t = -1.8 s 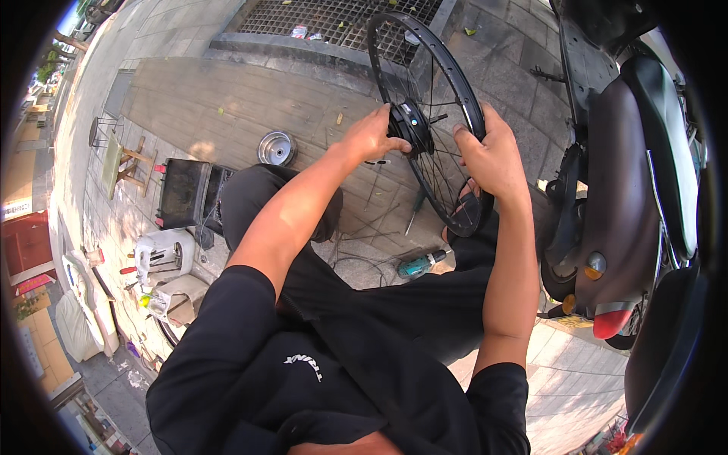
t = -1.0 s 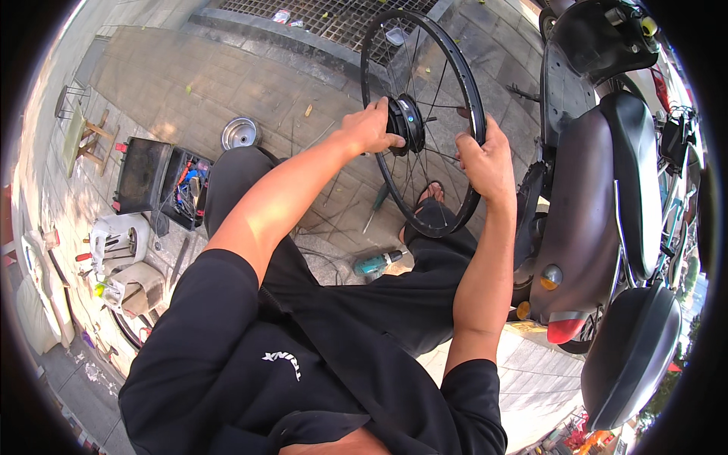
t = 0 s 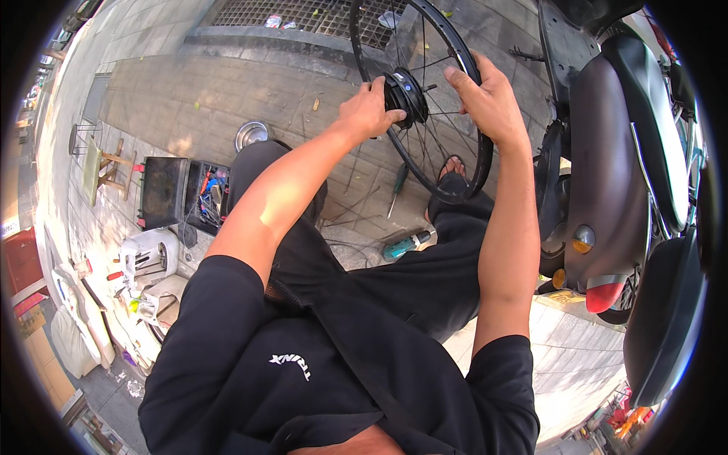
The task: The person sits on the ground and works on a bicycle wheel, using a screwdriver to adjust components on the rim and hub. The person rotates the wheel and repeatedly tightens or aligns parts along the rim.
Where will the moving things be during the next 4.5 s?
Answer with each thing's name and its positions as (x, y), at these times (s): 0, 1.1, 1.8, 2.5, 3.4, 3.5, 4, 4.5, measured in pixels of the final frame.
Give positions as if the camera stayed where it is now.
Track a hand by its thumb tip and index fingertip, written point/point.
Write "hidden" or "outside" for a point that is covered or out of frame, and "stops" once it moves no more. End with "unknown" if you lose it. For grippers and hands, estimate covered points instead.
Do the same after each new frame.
left hand: (399, 117)/(378, 79) (424, 111)/(423, 119) (355, 46)/(357, 51) (392, 175)/(391, 159) (376, 204)/(385, 187) (374, 204)/(383, 186) (370, 202)/(376, 186) (370, 202)/(376, 186)
right hand: (451, 73)/(455, 65) (443, 66)/(447, 51) (436, 69)/(437, 55) (430, 63)/(433, 48) (436, 63)/(439, 58) stops

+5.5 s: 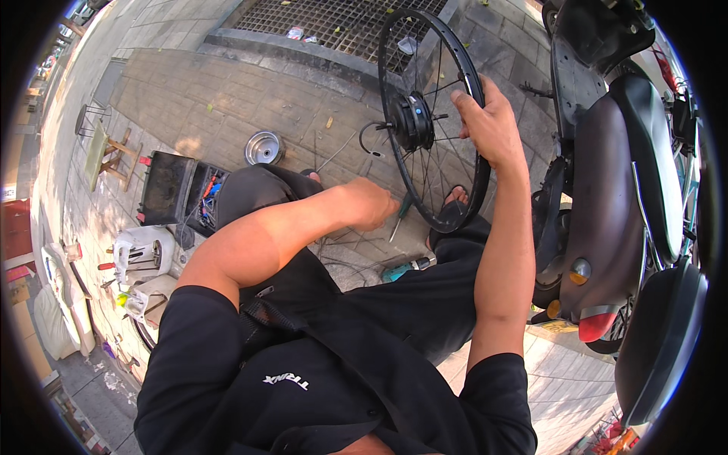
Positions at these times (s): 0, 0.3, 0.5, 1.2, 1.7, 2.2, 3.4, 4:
left hand: (379, 225)/(384, 209) (379, 225)/(384, 209) (380, 224)/(386, 209) (411, 100)/(403, 96) (457, 71)/(448, 72) (441, 45)/(444, 52) (434, 36)/(446, 42) (416, 35)/(421, 38)
right hand: (458, 94)/(461, 88) (459, 93)/(461, 88) (458, 94)/(461, 89) (466, 115)/(470, 98) (457, 123)/(461, 84) (468, 136)/(455, 130) (465, 129)/(455, 136) (477, 130)/(468, 134)

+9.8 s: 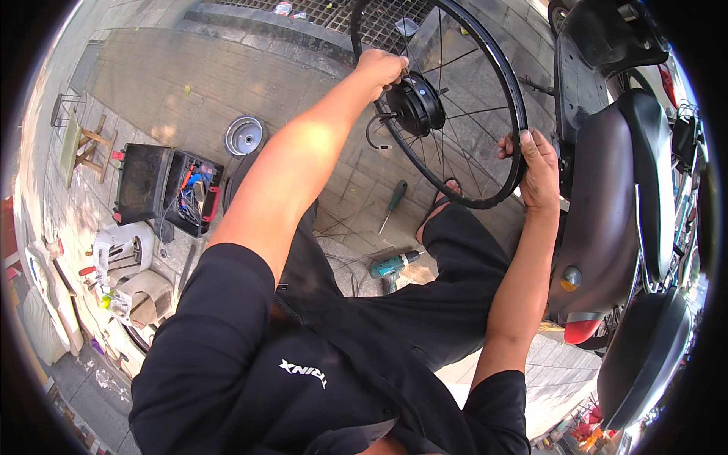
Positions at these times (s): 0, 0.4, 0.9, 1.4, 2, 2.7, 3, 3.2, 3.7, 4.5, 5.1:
left hand: (408, 61)/(405, 68) (408, 64)/(406, 73) (407, 63)/(405, 68) (407, 63)/(405, 69) (406, 64)/(405, 69) (405, 60)/(405, 66) (408, 58)/(404, 58) (407, 53)/(401, 51) (447, 58)/(440, 51) (442, 43)/(440, 35) (435, 35)/(432, 29)
right hand: (524, 132)/(511, 138) (527, 129)/(514, 139) (527, 128)/(512, 139) (527, 127)/(512, 138) (524, 128)/(512, 138) (521, 127)/(509, 137) (520, 126)/(507, 136) (518, 126)/(505, 135) (514, 124)/(502, 133) stops

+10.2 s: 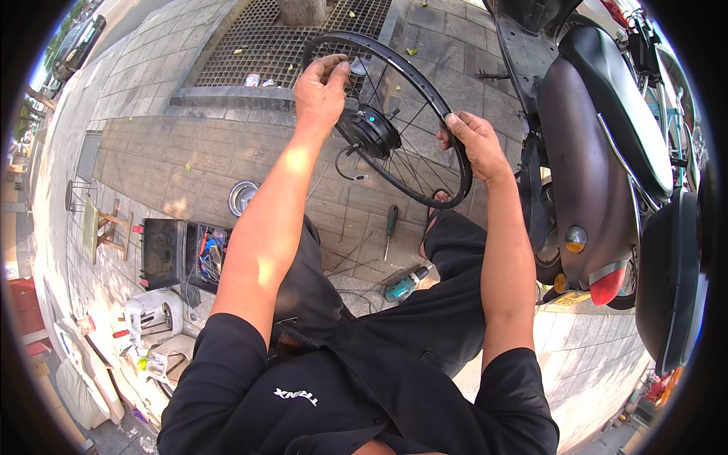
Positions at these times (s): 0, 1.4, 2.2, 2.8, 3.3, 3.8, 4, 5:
left hand: (347, 65)/(345, 59) (328, 65)/(323, 61) stops
right hand: (449, 117)/(443, 127) (443, 88)/(438, 98) (434, 99)/(437, 99) stops

